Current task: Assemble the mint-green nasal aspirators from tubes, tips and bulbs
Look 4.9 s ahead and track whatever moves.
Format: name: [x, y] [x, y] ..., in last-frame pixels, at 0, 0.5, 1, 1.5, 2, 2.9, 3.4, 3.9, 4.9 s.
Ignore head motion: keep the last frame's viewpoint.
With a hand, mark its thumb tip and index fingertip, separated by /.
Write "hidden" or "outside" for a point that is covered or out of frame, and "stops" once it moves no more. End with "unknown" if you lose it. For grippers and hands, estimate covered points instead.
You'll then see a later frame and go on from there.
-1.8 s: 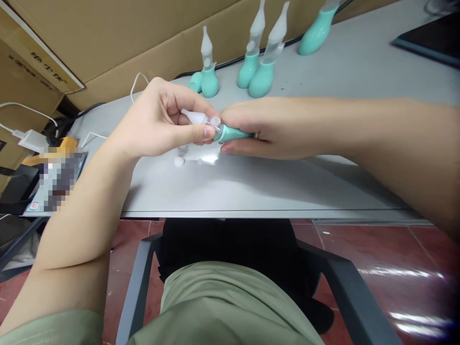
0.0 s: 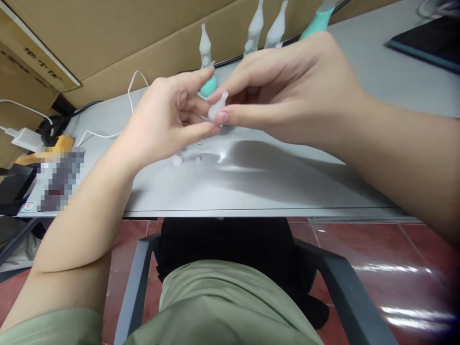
clear connector tube: [213, 122] [215, 116] [208, 110] [212, 112] [215, 113] [219, 118] [217, 120] [217, 121] [222, 131]
white silicone nozzle tip: [218, 107] [223, 105] [231, 147] [233, 155] stops
small clear valve cap: hidden hidden [214, 112] [220, 109] [222, 106] [225, 111] [224, 117] [229, 116] [237, 136]
left hand: [219, 131]/[216, 114] [242, 131]/[211, 133] [231, 123]/[209, 111] [247, 129]/[214, 114] [234, 114]/[214, 115] [246, 121]/[218, 115] [243, 128]/[216, 119] [238, 131]/[216, 121] [216, 139]/[219, 135]
right hand: [212, 117]/[207, 110] [216, 103]/[212, 95] [226, 151]/[228, 146] [216, 121]/[226, 113] [208, 108]/[224, 112] [215, 111]/[231, 116] [217, 118]/[231, 121] [216, 118]/[230, 122] [243, 137]/[240, 132]

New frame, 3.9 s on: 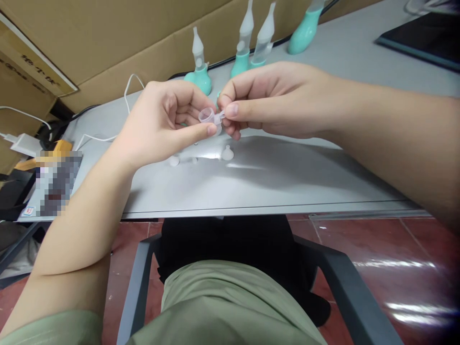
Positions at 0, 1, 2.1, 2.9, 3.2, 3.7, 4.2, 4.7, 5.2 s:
clear connector tube: [210, 121] [217, 130] hidden [218, 138] stops
white silicone nozzle tip: [228, 153] [228, 153] [230, 150] [216, 102] [215, 111] [217, 117] [216, 107] [216, 110] [217, 103]
small clear valve cap: [222, 115] [233, 135] hidden hidden hidden hidden [233, 141] stops
left hand: [231, 129]/[211, 121] [211, 139]/[214, 135] [232, 150]/[234, 149] [241, 113]/[240, 96] [235, 120]/[231, 112] [242, 137]/[219, 125] [235, 119]/[220, 115] [241, 125]/[217, 121] [249, 120]/[221, 114]
right hand: [210, 118]/[224, 121] [239, 136]/[235, 131] [238, 121]/[238, 124] [212, 108]/[215, 102] [213, 115]/[221, 111] [214, 132]/[221, 118] [211, 114]/[218, 109] [212, 117]/[211, 108] [217, 102]/[220, 104]

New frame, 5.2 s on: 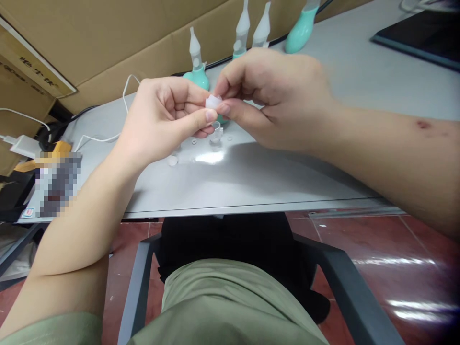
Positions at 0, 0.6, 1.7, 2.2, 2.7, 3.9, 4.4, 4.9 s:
white silicone nozzle tip: [213, 103] [214, 115] [216, 147] [215, 153] stops
mint-green bulb: [249, 78] [249, 78] [249, 78] [249, 78] [249, 78] [254, 78] [213, 137] [215, 142]
clear connector tube: [260, 43] [260, 43] [260, 43] [260, 43] [260, 43] [290, 16] [234, 98] [235, 107]
white silicone nozzle tip: [263, 26] [263, 26] [263, 26] [263, 26] [263, 26] hidden [257, 66] [255, 73]
left hand: [245, 119]/[218, 113] [232, 128]/[217, 123] [208, 143]/[214, 152] [213, 153]/[226, 144] [213, 123]/[213, 124] [269, 136]/[241, 112] [240, 122]/[216, 138] [259, 158]/[222, 155]
right hand: [214, 101]/[216, 103] [202, 125]/[223, 109] [231, 152]/[229, 149] [232, 123]/[235, 122] [258, 46]/outside [243, 77]/[258, 42] [208, 127]/[233, 109] [219, 104]/[228, 108]

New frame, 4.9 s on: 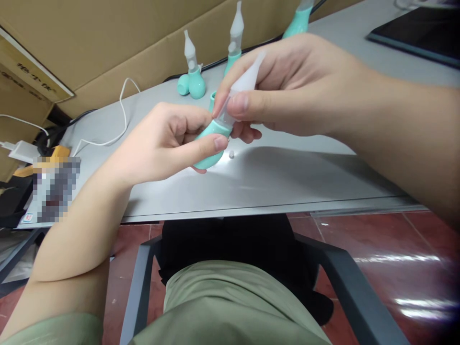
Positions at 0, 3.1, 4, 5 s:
mint-green bulb: [211, 146] hidden hidden [255, 114]
clear connector tube: [229, 111] hidden [237, 118] [259, 90]
white silicone nozzle tip: [247, 79] [226, 131] [215, 129] [218, 138]
left hand: [254, 162]/[219, 157] [233, 146]/[226, 123] [235, 141]/[221, 137] [229, 158]/[229, 137]

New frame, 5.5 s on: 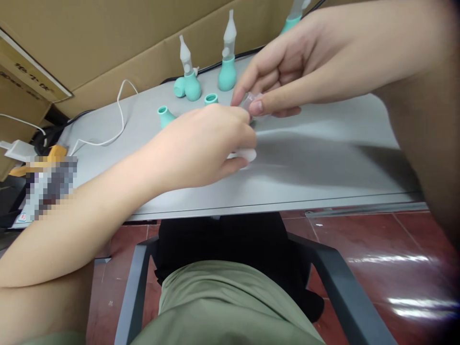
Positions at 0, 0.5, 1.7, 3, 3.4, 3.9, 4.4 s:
clear connector tube: [251, 103] [246, 92] [220, 104] [223, 109] [223, 113] [226, 116] [224, 119]
white silicone nozzle tip: [247, 154] hidden [257, 152] stops
small clear valve cap: hidden hidden hidden [221, 100] [225, 103] [229, 107] [230, 110]
left hand: [236, 159]/[235, 163] [254, 145]/[260, 142] [233, 99]/[203, 104] [239, 108]/[216, 107] [228, 108]/[213, 109] [248, 115]/[223, 109] [251, 122]/[222, 115]
right hand: [241, 110]/[232, 111] [236, 101]/[231, 89] [207, 101]/[228, 96] [219, 104]/[226, 100] [216, 103]/[228, 108] [219, 107]/[237, 114] [221, 114]/[235, 119]

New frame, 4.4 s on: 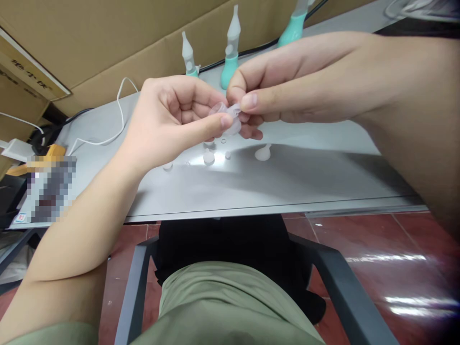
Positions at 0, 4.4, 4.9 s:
clear connector tube: [229, 119] hidden [261, 128]
white silicone nozzle tip: [263, 152] hidden [224, 88]
small clear valve cap: [235, 109] [266, 140] [266, 140]
left hand: [258, 122]/[227, 114] [291, 88]/[256, 78] [222, 55]/[229, 78]
right hand: [225, 113]/[240, 118] [224, 109]/[241, 125] [217, 96]/[213, 88]

